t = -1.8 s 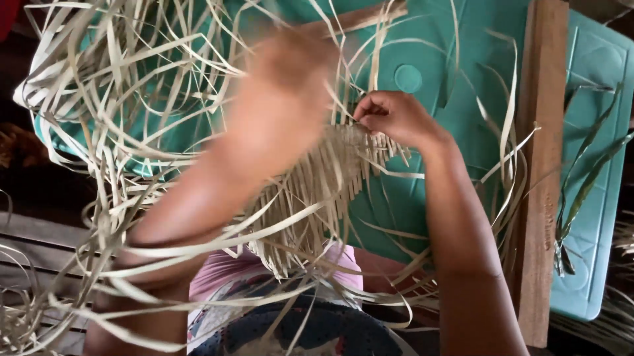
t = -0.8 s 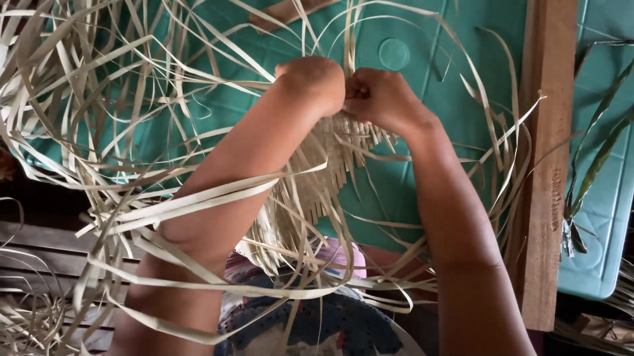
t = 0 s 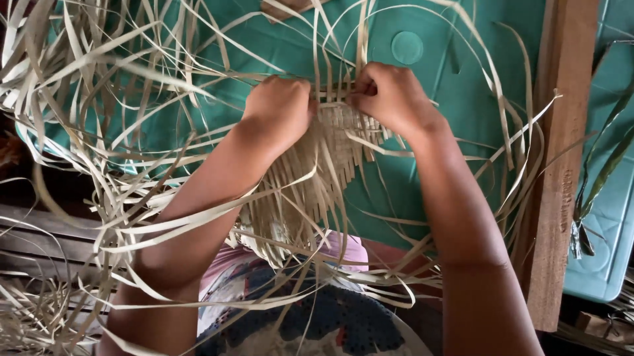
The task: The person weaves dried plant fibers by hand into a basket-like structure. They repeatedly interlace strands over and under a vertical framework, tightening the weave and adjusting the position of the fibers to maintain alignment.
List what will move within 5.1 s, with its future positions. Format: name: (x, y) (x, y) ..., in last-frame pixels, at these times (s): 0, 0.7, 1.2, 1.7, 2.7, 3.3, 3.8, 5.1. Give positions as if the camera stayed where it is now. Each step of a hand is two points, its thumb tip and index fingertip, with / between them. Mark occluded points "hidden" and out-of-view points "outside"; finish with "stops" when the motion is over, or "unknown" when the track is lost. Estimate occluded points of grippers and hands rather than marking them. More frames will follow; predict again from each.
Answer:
left hand: (303, 106)/(296, 109) (353, 84)/(340, 87) (326, 98)/(321, 105) (297, 105)/(304, 109) (307, 104)/(312, 113) (315, 103)/(312, 108) (299, 118)/(308, 121) (320, 117)/(310, 113)
right hand: (353, 100)/(358, 98) (357, 104)/(353, 97) (360, 103)/(355, 94) (347, 102)/(353, 96) (316, 101)/(321, 87) (324, 90)/(329, 93) (331, 94)/(331, 88) (390, 100)/(375, 86)

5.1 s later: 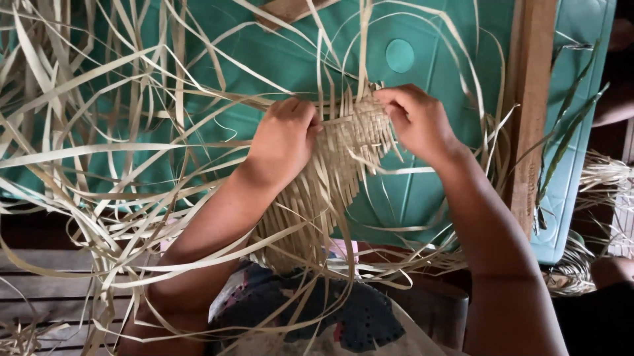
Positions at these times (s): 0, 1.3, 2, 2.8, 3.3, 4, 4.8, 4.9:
woven straw piece with long loose strands: (317, 178) (321, 178) (326, 176) (321, 181) (306, 190) stops
left hand: (320, 128)/(311, 125) (318, 127)/(310, 127) (315, 126)/(311, 127) (302, 122)/(308, 130) (291, 120)/(302, 129) (294, 117)/(303, 123) (299, 122)/(303, 124) (300, 123)/(306, 125)
right hand: (389, 109)/(375, 97) (433, 130)/(401, 113) (385, 99)/(379, 94) (388, 109)/(385, 103) (337, 125)/(331, 120) (326, 119)/(327, 118) (330, 148)/(321, 142) (336, 148)/(331, 140)

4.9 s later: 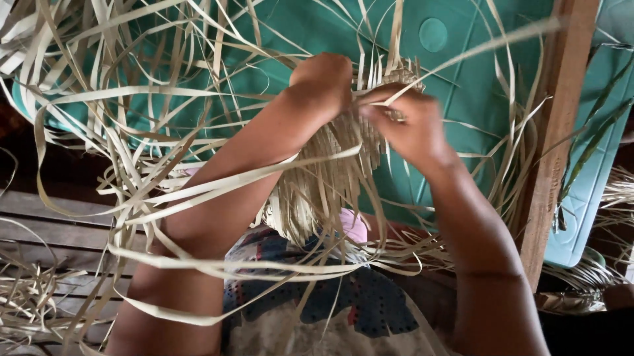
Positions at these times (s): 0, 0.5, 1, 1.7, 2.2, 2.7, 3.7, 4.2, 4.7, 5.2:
left hand: (328, 93)/(334, 96) (326, 98)/(340, 90) (339, 91)/(338, 93) (333, 85)/(337, 94) (331, 82)/(334, 90) (341, 94)/(351, 94) (345, 101)/(343, 104) (342, 102)/(344, 109) (342, 103)/(345, 110) (340, 98)/(343, 107)
right hand: (365, 111)/(361, 103) (415, 237)/(406, 251) (358, 129)/(366, 98) (369, 88)/(358, 90) (363, 83)/(357, 83) (367, 74)/(360, 72) (366, 114)/(368, 112) (369, 159)/(363, 157) (371, 118)/(377, 115) (367, 122)/(374, 95)

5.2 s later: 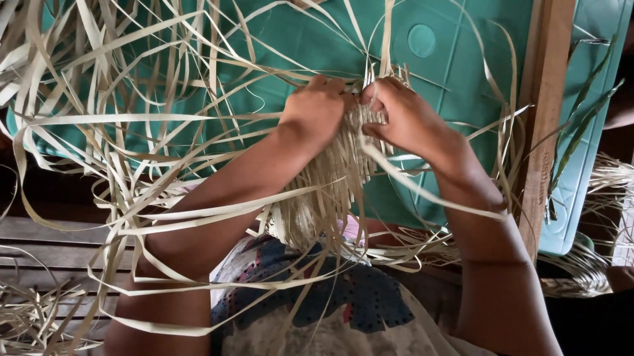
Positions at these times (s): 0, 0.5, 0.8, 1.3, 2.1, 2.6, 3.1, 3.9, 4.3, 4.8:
woven straw piece with long loose strands: (330, 161) (331, 161) (332, 160) (334, 161) (334, 162) (333, 161) (337, 162) (343, 161) (338, 163) (337, 164)
left hand: (335, 106)/(338, 115) (335, 108)/(339, 112) (337, 107)/(345, 112) (329, 120)/(347, 111) (327, 118)/(363, 96) (331, 115)/(359, 99) (338, 110)/(361, 95) (342, 118)/(357, 107) (347, 115)/(359, 106) (335, 115)/(354, 104)
right hand: (363, 128)/(368, 102) (369, 105)/(366, 106) (373, 88)/(369, 90) (377, 65)/(366, 66) (363, 79)/(368, 75) (361, 75)/(363, 75) (371, 78)/(379, 78) (384, 154)/(376, 150) (367, 130)/(375, 131) (376, 80)/(372, 76)

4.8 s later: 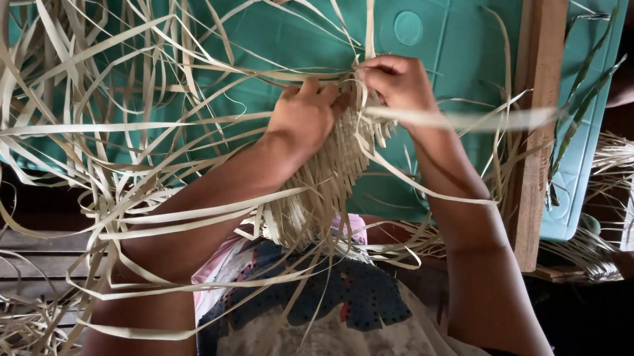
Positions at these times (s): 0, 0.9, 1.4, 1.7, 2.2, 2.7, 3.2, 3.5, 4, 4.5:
left hand: (321, 111)/(340, 99) (317, 120)/(354, 88) (316, 116)/(354, 91) (316, 119)/(353, 89) (327, 116)/(351, 93) (323, 116)/(346, 96) (320, 119)/(351, 90) (331, 109)/(348, 98) (345, 104)/(347, 98) (327, 110)/(351, 98)
right hand: (361, 73)/(357, 68) outside (446, 186)/(422, 198) (385, 197)/(384, 182) (356, 102)/(333, 45) outside (448, 35)/(419, 21) (410, 69)/(375, 54) (400, 93)/(401, 98) (402, 97)/(398, 92)

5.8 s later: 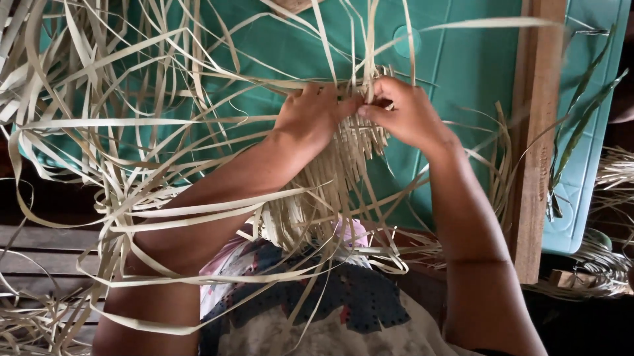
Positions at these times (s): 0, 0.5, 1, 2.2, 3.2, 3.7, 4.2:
left hand: (335, 110)/(355, 103) (326, 119)/(356, 104) (327, 114)/(354, 107) (322, 123)/(360, 101) (302, 100)/(308, 102) (338, 83)/(335, 84) (348, 99)/(357, 94)
right hand: (362, 111)/(371, 103) (376, 110)/(367, 120) (396, 193)/(392, 199) (368, 90)/(361, 90) (360, 95)/(352, 90) (366, 97)/(361, 93) (371, 97)/(367, 94)

